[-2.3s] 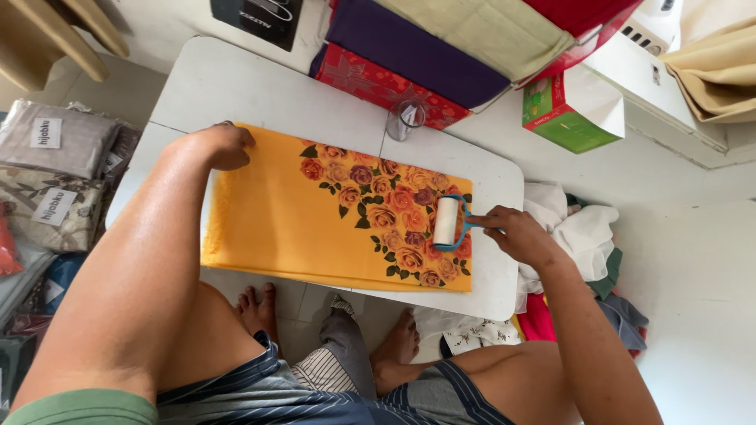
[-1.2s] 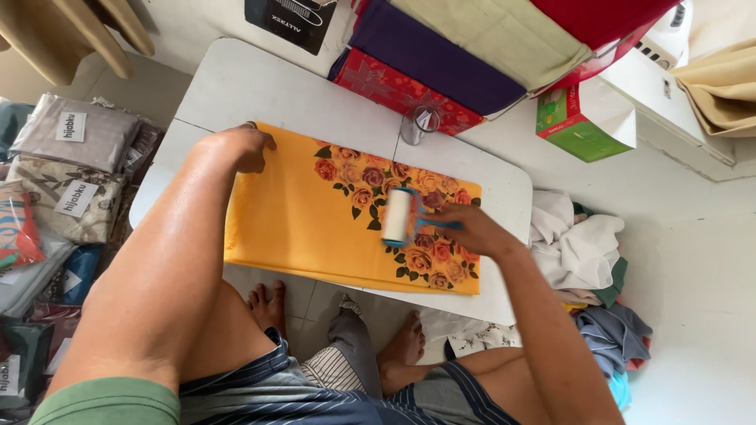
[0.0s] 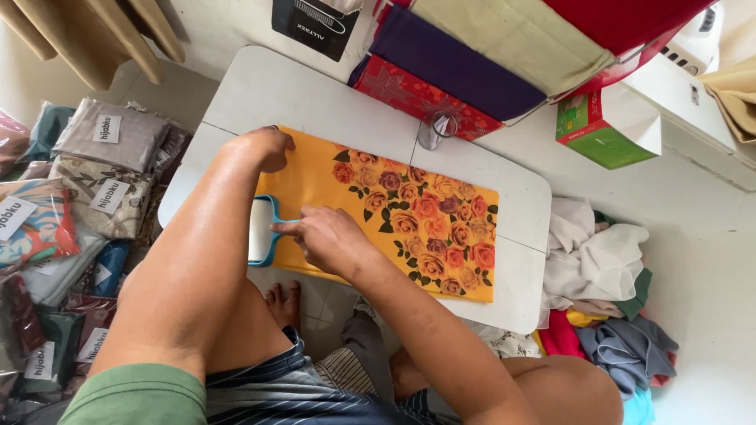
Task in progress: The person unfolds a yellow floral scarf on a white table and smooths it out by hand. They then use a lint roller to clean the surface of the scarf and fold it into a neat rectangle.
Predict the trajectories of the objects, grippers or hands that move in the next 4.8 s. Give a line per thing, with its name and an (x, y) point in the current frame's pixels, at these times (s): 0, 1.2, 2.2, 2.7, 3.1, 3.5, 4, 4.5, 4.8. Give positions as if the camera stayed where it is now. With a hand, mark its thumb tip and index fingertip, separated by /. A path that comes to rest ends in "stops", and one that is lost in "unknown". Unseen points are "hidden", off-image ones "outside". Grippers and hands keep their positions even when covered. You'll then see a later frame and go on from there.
yellow floral scarf: (376, 216) (376, 216) (376, 216) (376, 216) (376, 216) (376, 216) (376, 216) (376, 216) (395, 219)
blue-handled lint roller: (274, 229) (393, 260) (500, 281) (499, 278) (501, 199) (504, 288) (683, 161) (675, 150) (675, 150)
left hand: (272, 157)/(289, 149) (285, 169)/(289, 150) (278, 161)/(293, 147) (284, 165)/(290, 146) (283, 165)/(290, 148) (284, 159)/(290, 142) (275, 169)/(280, 151) (282, 169)/(287, 152) (304, 150)/(311, 133)
right hand: (296, 237)/(277, 235) (416, 275)/(398, 265) (529, 297)/(506, 281) (517, 292)/(514, 275) (508, 215)/(510, 198) (519, 301)/(513, 287) (686, 202)/(700, 170) (638, 143)/(708, 107) (506, 199)/(497, 174)

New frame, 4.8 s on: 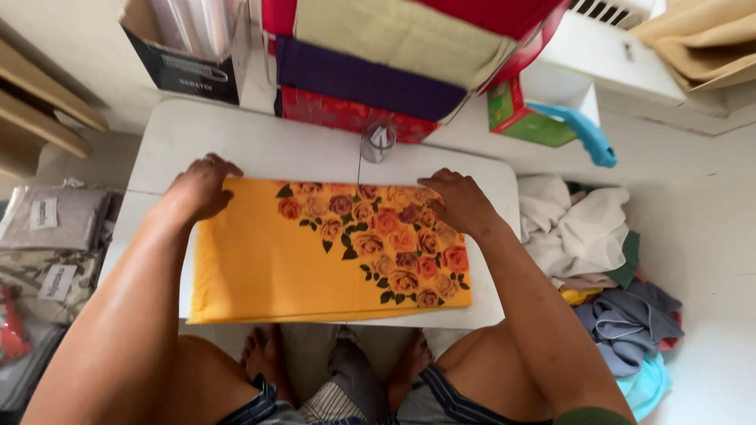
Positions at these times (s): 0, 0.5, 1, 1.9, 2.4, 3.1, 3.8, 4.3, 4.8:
yellow floral scarf: (333, 248) (335, 247) (344, 249) (345, 273) (342, 257) (350, 269) (340, 242) stops
blue-handled lint roller: (567, 120) (567, 120) (567, 120) (567, 120) (567, 120) (567, 120) (567, 120) (567, 120) (483, 127)
left hand: (231, 199)/(235, 180) (238, 186)/(241, 178) (232, 223)/(236, 214) (223, 285)/(227, 278) (222, 277)/(225, 267) (244, 244)/(243, 239) (272, 260)/(269, 223) (245, 251)/(247, 227) (251, 242)/(255, 223)
right hand: (436, 205)/(423, 182) (452, 211)/(448, 196) (471, 256)/(469, 247) (450, 319)/(451, 307) (451, 294)/(453, 285) (448, 284)/(451, 271) (418, 259)/(420, 219) (518, 145)/(570, 136) (515, 154)/(522, 132)

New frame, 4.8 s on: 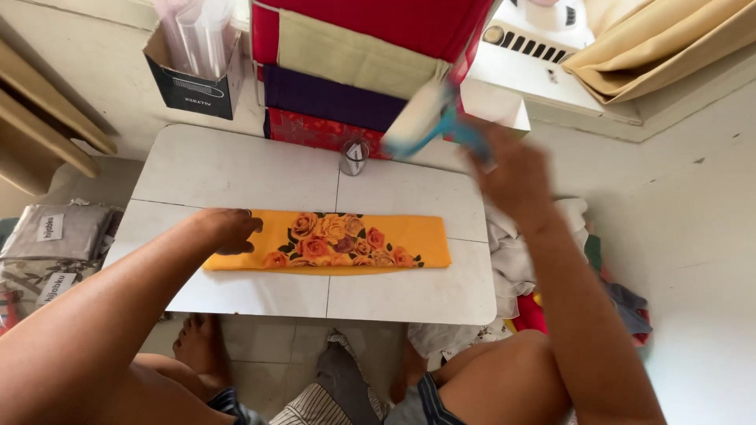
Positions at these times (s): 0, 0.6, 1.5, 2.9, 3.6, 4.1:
blue-handled lint roller: (439, 125) (446, 237) (459, 231) (440, 239) (423, 244) (279, 242)
left hand: (250, 247)/(255, 231) (244, 265)/(246, 251) (237, 263)/(234, 249) (230, 260)/(231, 253) (226, 281)/(238, 268) (222, 255)/(226, 241)
right hand: (468, 146)/(473, 128) (468, 240)/(457, 230) (482, 236)/(469, 224) (464, 245)/(450, 232) (441, 245)/(432, 237) (296, 242)/(278, 230)

